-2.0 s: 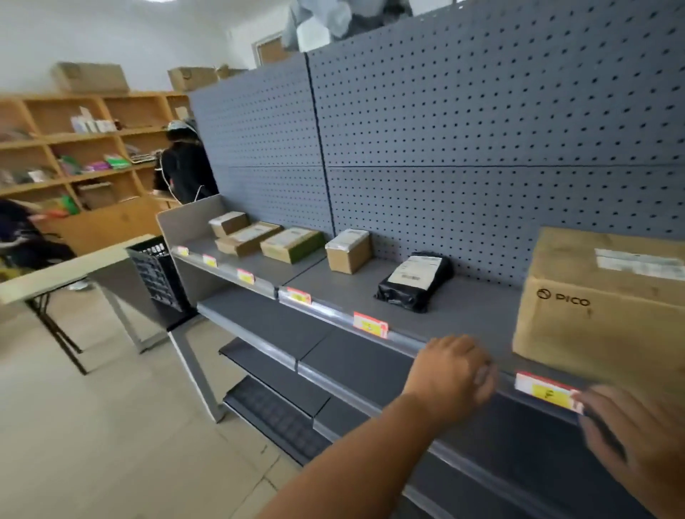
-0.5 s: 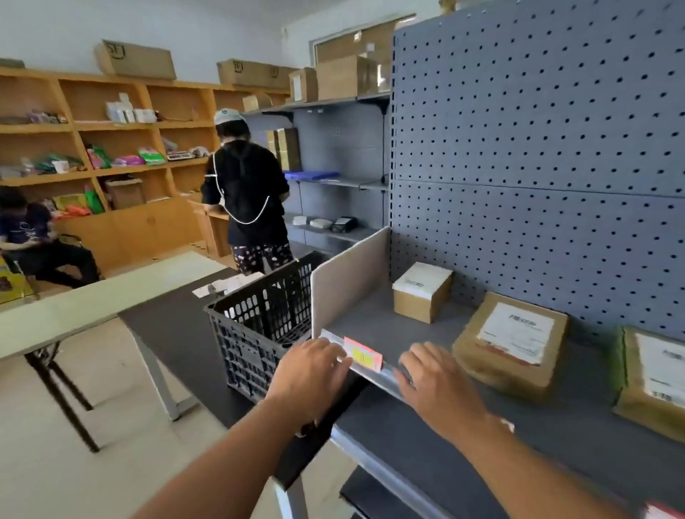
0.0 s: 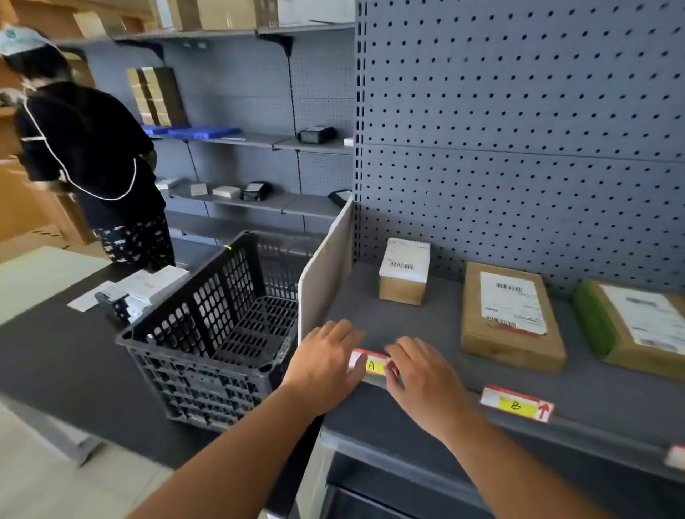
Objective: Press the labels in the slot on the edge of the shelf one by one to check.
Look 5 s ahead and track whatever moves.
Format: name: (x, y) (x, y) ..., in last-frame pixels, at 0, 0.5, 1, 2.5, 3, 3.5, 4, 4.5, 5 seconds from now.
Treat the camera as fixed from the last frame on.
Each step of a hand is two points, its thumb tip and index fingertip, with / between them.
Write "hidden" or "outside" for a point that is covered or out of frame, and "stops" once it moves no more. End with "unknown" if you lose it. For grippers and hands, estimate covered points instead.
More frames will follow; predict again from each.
left hand: (364, 354)/(363, 336) (349, 374)/(357, 340) (347, 389)/(356, 347) (375, 407)/(379, 363) (522, 433)/(524, 382) (509, 442)/(511, 398) (503, 447)/(502, 401) (500, 439)/(503, 401) (501, 435)/(504, 401)
right hand: (391, 367)/(391, 359) (389, 390)/(381, 358) (393, 407)/(385, 368) (448, 434)/(437, 381) (582, 472)/(565, 412) (563, 460)/(543, 411) (556, 459)/(541, 421) (543, 460)/(532, 416) (536, 467)/(529, 418)

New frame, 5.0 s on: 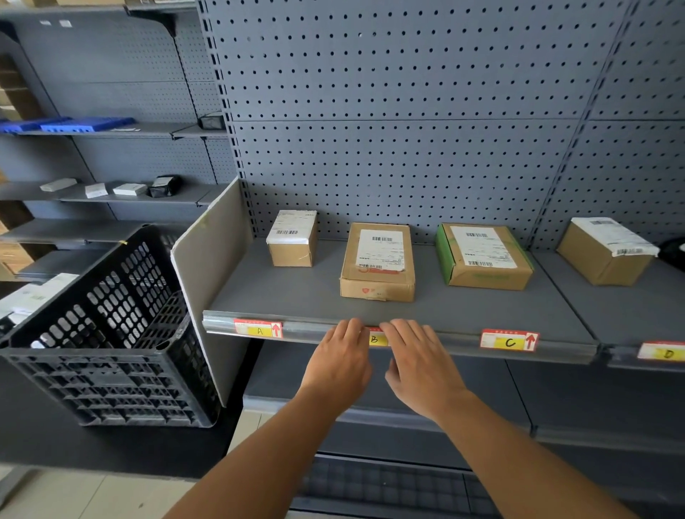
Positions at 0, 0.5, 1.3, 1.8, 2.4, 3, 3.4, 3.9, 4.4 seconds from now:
left hand: (365, 353)/(368, 327) (457, 360)/(459, 331) (503, 375)/(503, 333) (502, 388)/(508, 340) (496, 389)/(501, 342) (489, 381)/(492, 338) (490, 377)/(495, 336) (386, 367)/(384, 325) (370, 374)/(370, 330)
right hand: (390, 370)/(384, 335) (517, 369)/(506, 324) (546, 381)/(533, 334) (534, 401)/(537, 343) (536, 395)/(522, 341) (526, 378)/(510, 340) (522, 381)/(509, 348) (422, 379)/(406, 337) (400, 375)/(388, 334)

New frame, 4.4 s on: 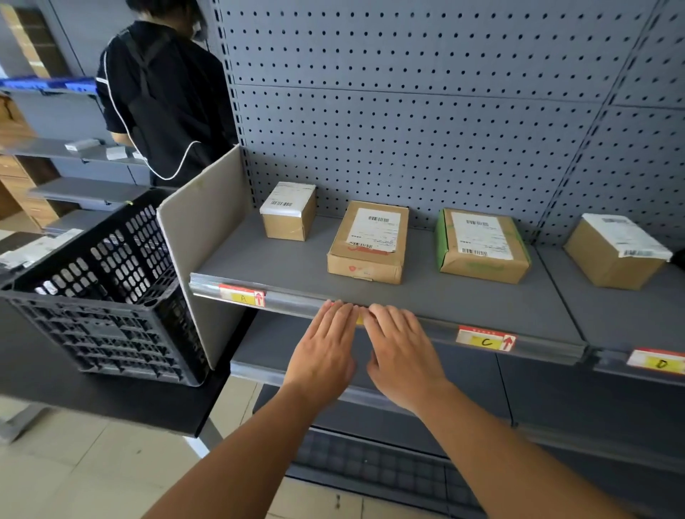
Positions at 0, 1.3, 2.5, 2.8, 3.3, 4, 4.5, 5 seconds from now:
left hand: (346, 351)/(351, 308) (632, 391)/(639, 339) (648, 423)/(674, 369) (649, 425)/(674, 372) (653, 419)/(657, 366) outside outside outside
right hand: (375, 356)/(367, 314) outside outside outside outside/(684, 368) outside outside outside

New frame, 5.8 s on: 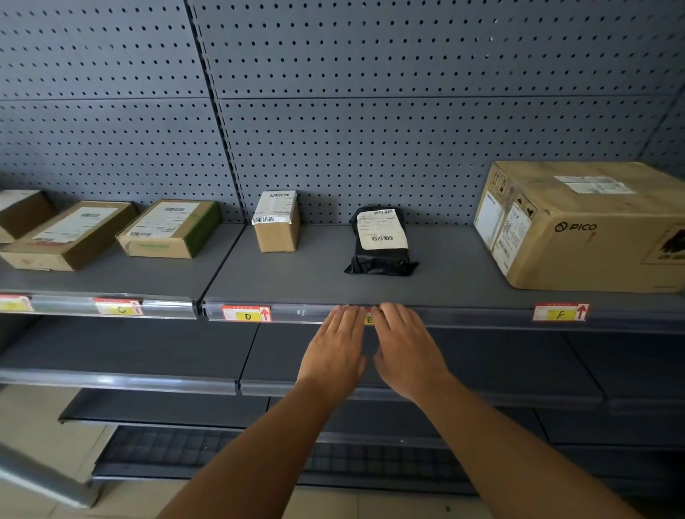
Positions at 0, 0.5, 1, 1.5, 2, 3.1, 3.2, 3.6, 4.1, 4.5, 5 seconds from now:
left hand: (359, 347)/(361, 303) (362, 358)/(361, 310) (548, 341)/(546, 294) (546, 357)/(554, 303) (554, 361)/(561, 312) (556, 364)/(553, 312) (558, 365)/(555, 312) (651, 362)/(630, 319) outside outside outside
right hand: (383, 347)/(374, 312) (394, 355)/(387, 308) (602, 345)/(594, 295) (589, 363)/(588, 304) (584, 377)/(583, 315) (588, 361)/(569, 320) (593, 363)/(572, 319) outside/(667, 319) outside outside outside

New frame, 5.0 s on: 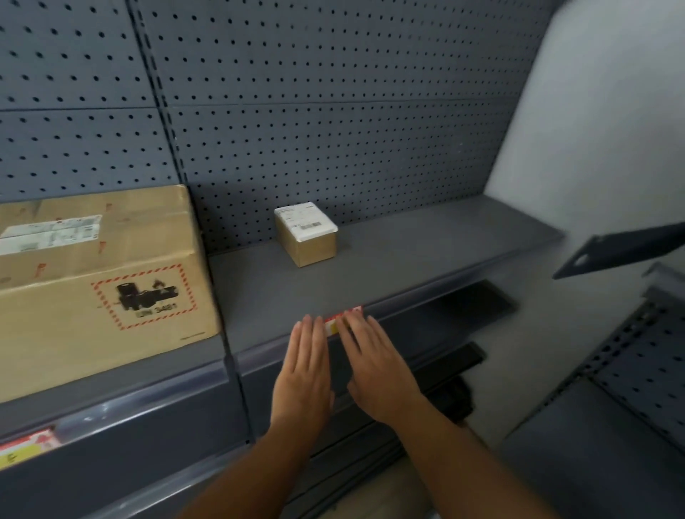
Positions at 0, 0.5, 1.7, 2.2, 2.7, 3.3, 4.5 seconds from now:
left hand: (336, 379)/(313, 327) (344, 366)/(319, 326) (343, 361)/(332, 318) (340, 360)/(334, 317) (340, 359)/(336, 318) (335, 361)/(332, 317) (6, 482)/(10, 426)
right hand: (351, 378)/(344, 316) (350, 365)/(340, 317) (364, 365)/(345, 322) (363, 350)/(346, 318) (367, 346)/(350, 318) (363, 345)/(349, 321) (134, 423)/(118, 391)

